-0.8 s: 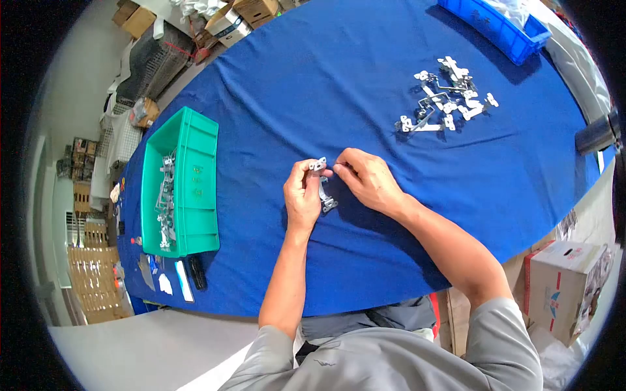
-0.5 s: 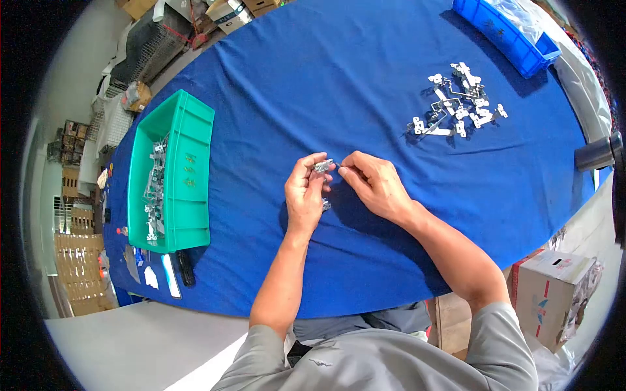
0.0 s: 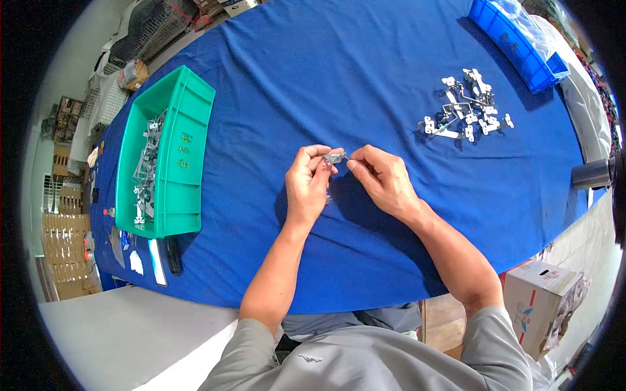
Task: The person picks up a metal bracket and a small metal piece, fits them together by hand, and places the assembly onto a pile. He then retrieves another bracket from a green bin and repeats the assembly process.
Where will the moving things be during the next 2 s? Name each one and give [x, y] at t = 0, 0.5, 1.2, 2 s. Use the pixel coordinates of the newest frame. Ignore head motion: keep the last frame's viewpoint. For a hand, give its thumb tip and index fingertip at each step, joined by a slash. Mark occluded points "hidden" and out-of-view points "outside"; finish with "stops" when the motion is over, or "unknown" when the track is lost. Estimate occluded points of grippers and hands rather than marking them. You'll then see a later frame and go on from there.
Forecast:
silver metal bracket: [333, 159] [343, 162] [352, 167] [344, 158]
left hand: [329, 157]/[329, 151] [332, 162]/[335, 150] [340, 165]/[342, 156] [326, 155]/[333, 150]

